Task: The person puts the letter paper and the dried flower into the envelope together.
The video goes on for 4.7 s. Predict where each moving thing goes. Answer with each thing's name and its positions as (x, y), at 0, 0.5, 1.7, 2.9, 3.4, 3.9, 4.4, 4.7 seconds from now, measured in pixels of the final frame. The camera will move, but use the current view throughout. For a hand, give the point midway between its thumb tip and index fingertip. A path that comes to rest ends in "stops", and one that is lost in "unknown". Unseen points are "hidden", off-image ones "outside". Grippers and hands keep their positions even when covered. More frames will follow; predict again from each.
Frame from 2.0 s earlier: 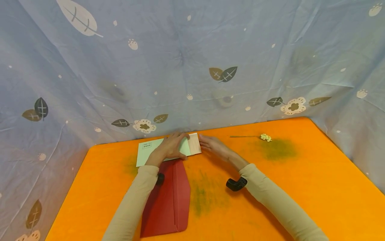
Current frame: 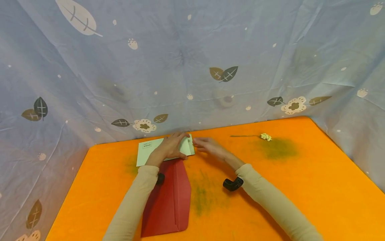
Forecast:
dried yellow flower with stem: (263, 137) (263, 137) hidden hidden hidden hidden (218, 137) (214, 136)
right hand: (195, 140) (223, 139) unknown

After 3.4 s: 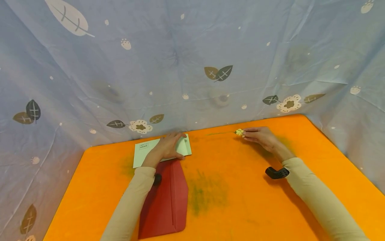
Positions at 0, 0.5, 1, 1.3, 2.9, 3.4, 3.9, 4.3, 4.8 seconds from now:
dried yellow flower with stem: hidden hidden (215, 137) (211, 136) hidden hidden hidden (187, 143) (187, 143)

